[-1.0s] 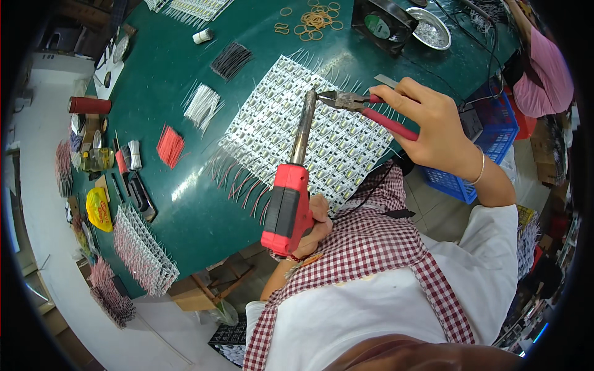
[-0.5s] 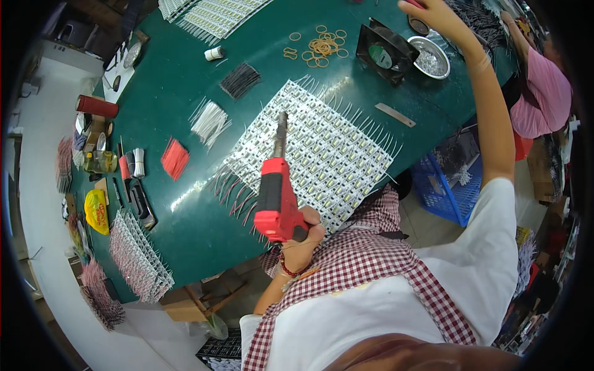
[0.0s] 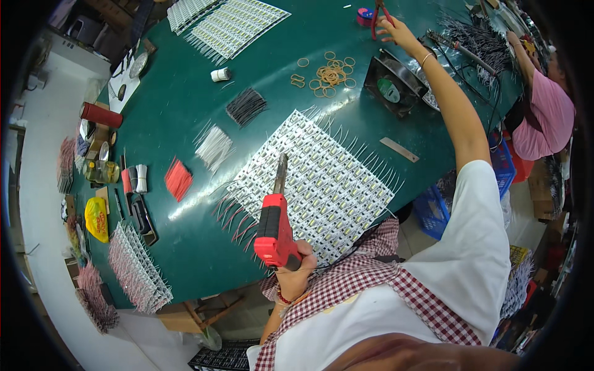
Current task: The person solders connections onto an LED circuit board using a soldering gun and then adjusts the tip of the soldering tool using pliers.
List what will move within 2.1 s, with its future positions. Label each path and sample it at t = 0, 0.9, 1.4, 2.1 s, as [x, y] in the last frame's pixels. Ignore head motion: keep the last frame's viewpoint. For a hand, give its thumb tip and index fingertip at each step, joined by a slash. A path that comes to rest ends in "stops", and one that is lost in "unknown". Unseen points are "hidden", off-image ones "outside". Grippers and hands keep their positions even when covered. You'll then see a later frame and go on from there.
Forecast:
red soldering gun: [276, 223] [289, 215] [298, 213] [340, 175]
red-handled pliers: [380, 14] [385, 11] [367, 23] [353, 54]
left hand: [313, 256]/[304, 249] [322, 250]/[313, 242] [326, 250]/[318, 242] [362, 235]/[342, 219]
right hand: [380, 20]/[375, 18] [389, 16]/[391, 26] [366, 27]/[372, 23] [411, 281]/[398, 260]

